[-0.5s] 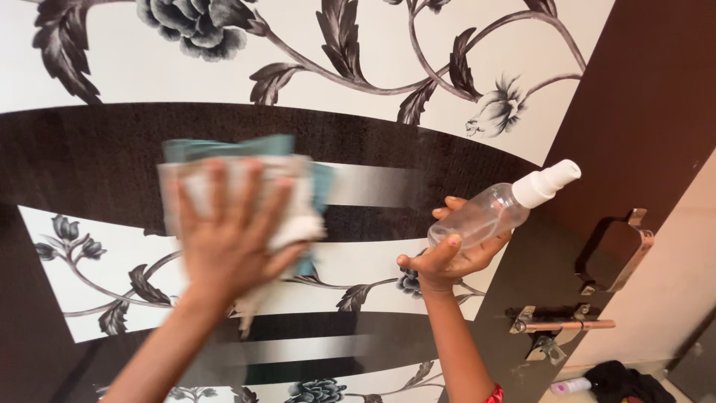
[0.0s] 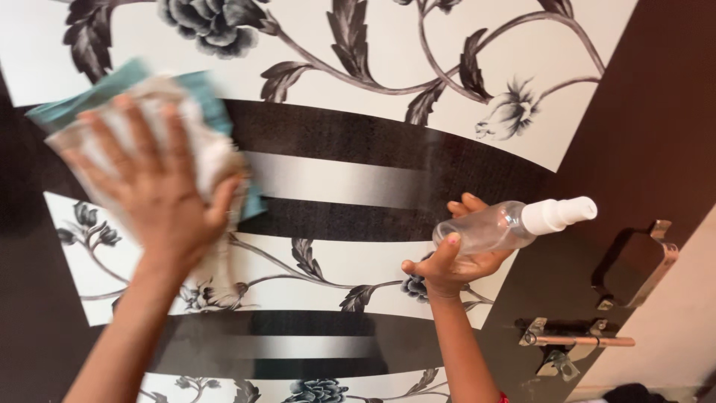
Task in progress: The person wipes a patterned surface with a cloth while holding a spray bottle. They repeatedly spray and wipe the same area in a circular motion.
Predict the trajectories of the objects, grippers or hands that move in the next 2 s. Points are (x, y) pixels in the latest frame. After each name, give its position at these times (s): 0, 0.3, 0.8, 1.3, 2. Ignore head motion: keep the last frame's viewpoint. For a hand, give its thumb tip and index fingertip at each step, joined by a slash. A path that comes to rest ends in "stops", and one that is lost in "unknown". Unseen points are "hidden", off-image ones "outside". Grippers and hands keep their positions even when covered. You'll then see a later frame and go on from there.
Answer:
white and teal cleaning cloth: (151, 162) (371, 175) (212, 141) (449, 147) (171, 120)
clear spray bottle with white nozzle: (511, 225) (523, 227) (514, 233) (542, 257) (496, 232)
left hand: (237, 168)/(163, 110) (419, 210)/(412, 140) (297, 172)/(254, 106) (482, 205)/(506, 129) (238, 142)/(187, 68)
right hand: (422, 245)/(512, 223) (442, 251)/(516, 212) (429, 253)/(516, 220) (446, 269)/(518, 238) (430, 248)/(479, 219)

